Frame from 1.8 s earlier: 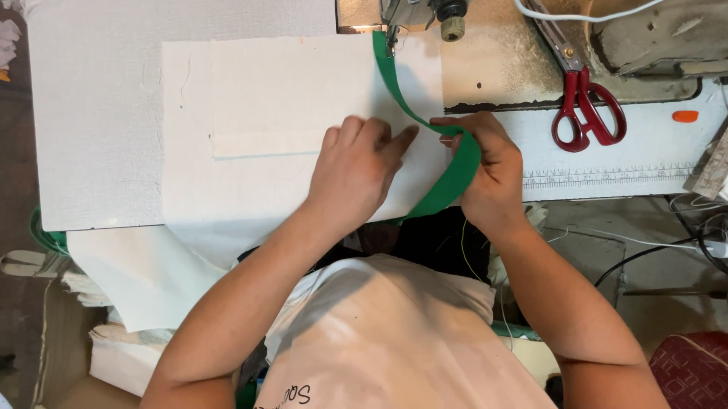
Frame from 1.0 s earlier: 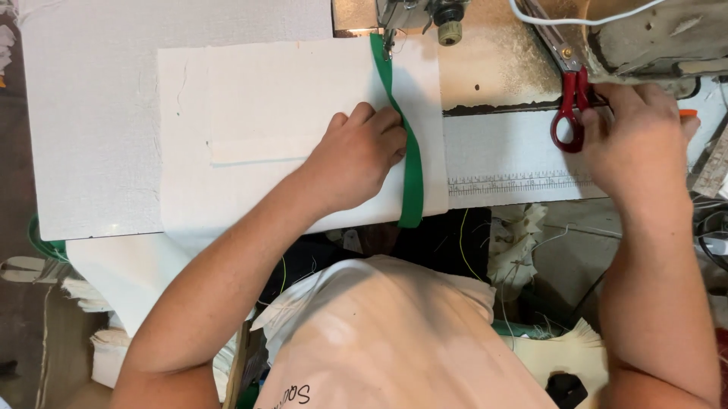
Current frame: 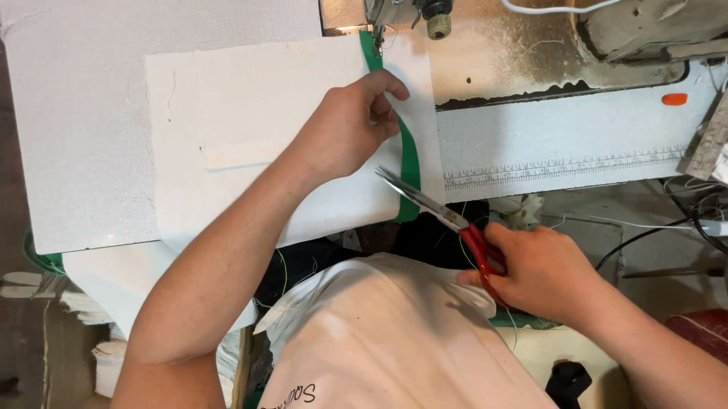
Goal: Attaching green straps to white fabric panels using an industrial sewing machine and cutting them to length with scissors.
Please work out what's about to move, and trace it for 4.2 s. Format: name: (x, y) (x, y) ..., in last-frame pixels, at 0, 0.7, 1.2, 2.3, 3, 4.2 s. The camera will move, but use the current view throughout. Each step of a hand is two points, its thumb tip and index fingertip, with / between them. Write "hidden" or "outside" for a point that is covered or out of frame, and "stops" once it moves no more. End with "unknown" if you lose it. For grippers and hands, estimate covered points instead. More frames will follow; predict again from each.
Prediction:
red-handled scissors: (464, 227) (460, 201) (568, 115) (557, 103) (557, 103) (548, 101)
green strap: (404, 131) (396, 135) (392, 132) (381, 129) (379, 128) (384, 97)
white fabric panel: (284, 142) (284, 142) (284, 142) (295, 147) (292, 144) (292, 124)
left hand: (389, 124)/(402, 105) (391, 128)/(405, 104) (399, 194)/(370, 177) (375, 115)/(371, 87) (379, 135)/(369, 81) outside
right hand: (462, 276)/(509, 263) (458, 252)/(506, 231) (542, 163)/(577, 167) (416, 188)/(379, 176) (388, 188)/(389, 149) (554, 131)/(576, 109)

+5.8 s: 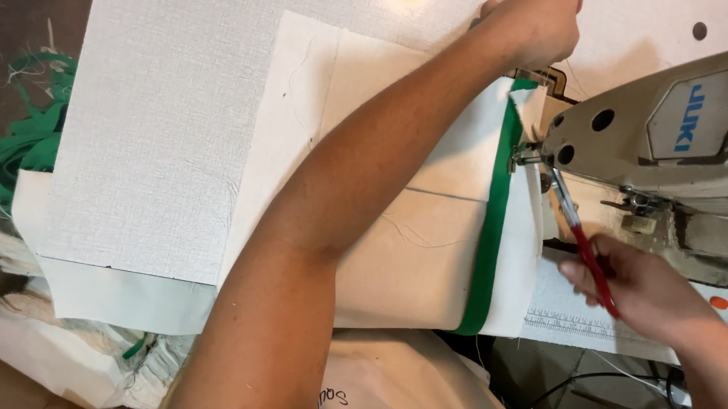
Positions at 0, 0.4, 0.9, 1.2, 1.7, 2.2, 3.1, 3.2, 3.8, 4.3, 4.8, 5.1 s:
red-handled scissors: (574, 225) (620, 263) (591, 182) (603, 180) (649, 228) (661, 242) stops
green strap: (496, 204) (496, 204) (496, 204) (496, 204) (496, 204) (486, 216) (489, 243) (492, 230) (473, 206) (472, 203) (470, 195) (480, 208)
white fabric panel: (387, 199) (387, 199) (387, 199) (387, 199) (387, 199) (403, 200) (426, 235) (427, 232) (402, 202) (395, 196) (399, 166) (409, 180)
left hand: (543, 36)/(561, 45) (546, 34)/(555, 45) (549, 26)/(574, 29) (562, 5)/(556, 35) (351, 167)/(371, 153) (456, 259)/(477, 216) (520, 354)/(495, 251) (514, 354)/(485, 248) (491, 222)/(497, 191) (490, 248)/(497, 189) (495, 219)/(502, 150) (477, 235)/(492, 208)
right hand: (564, 264)/(572, 274) (632, 307)/(612, 307) (659, 177)/(573, 172) (626, 194)/(594, 187) (626, 269)/(649, 260) (461, 355)/(463, 326) (504, 394)/(490, 381) (519, 321)/(522, 297) (499, 289)/(493, 283) (469, 306)/(485, 266) (474, 284)/(493, 241) (500, 323)/(486, 310)

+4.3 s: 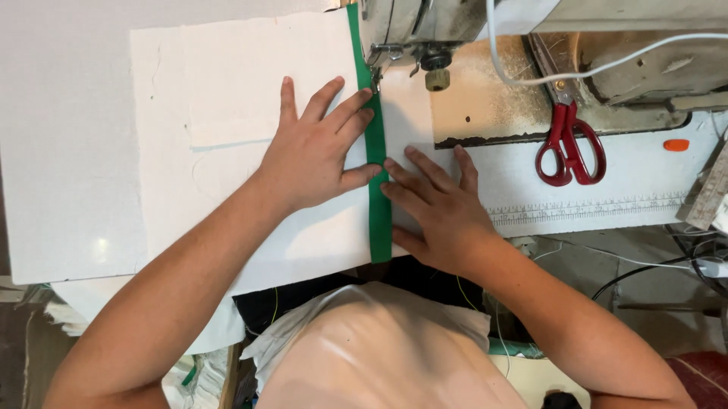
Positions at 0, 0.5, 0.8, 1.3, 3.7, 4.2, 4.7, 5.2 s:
green strap: (374, 139) (371, 131) (373, 139) (375, 141) (378, 81) (367, 85) (369, 103) (369, 116)
white fabric panel: (287, 153) (279, 125) (279, 133) (281, 135) (276, 66) (263, 53) (272, 62) (270, 97)
left hand: (381, 169)/(367, 113) (375, 140)/(359, 76) (362, 160)/(362, 130) (376, 179)/(364, 129) outside (388, 126)/(370, 43) (377, 133)/(356, 51) (359, 190)/(357, 147)
right hand: (390, 230)/(385, 187) (388, 208)/(378, 161) (400, 230)/(378, 222) (399, 241)/(381, 222) (404, 224)/(383, 185) unknown

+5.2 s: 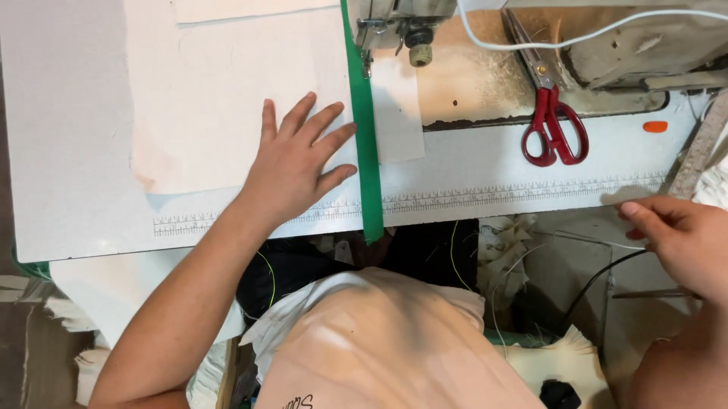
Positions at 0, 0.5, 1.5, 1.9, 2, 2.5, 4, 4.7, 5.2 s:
metal ruler: (703, 142) (713, 124) (367, 213) (342, 235) stops
orange tailor's chalk: (654, 126) (654, 126) (654, 126) (654, 126) (654, 126) (669, 114) (351, 113) (352, 113) (471, 100)
left hand: (353, 170)/(350, 129) (362, 152)/(356, 117) (308, 125)/(282, 75) (351, 191)/(341, 140) (350, 189)/(342, 143) (354, 191)/(347, 141) (358, 198)/(356, 155) stops
right hand: (634, 199)/(628, 202) (672, 174)/(696, 184) (405, 330)/(410, 315) (614, 167)/(617, 157) (663, 147)/(666, 128) (670, 112)/(665, 110) (364, 108)/(361, 114) (369, 109)/(369, 117) (495, 103)/(486, 96)

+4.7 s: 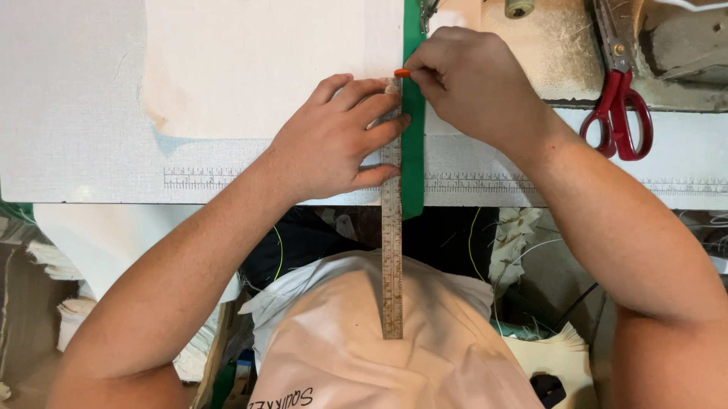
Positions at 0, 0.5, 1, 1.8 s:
metal ruler: (391, 209) (390, 210) (394, 221) outside
orange tailor's chalk: (403, 73) (537, 75) (710, 149) (710, 149)
left hand: (397, 171)/(404, 123) (397, 169)/(403, 120) (385, 152)/(389, 103) (405, 158)/(404, 106)
right hand: (422, 70)/(422, 80) (564, 81)/(555, 72) (496, 267)/(481, 251) outside

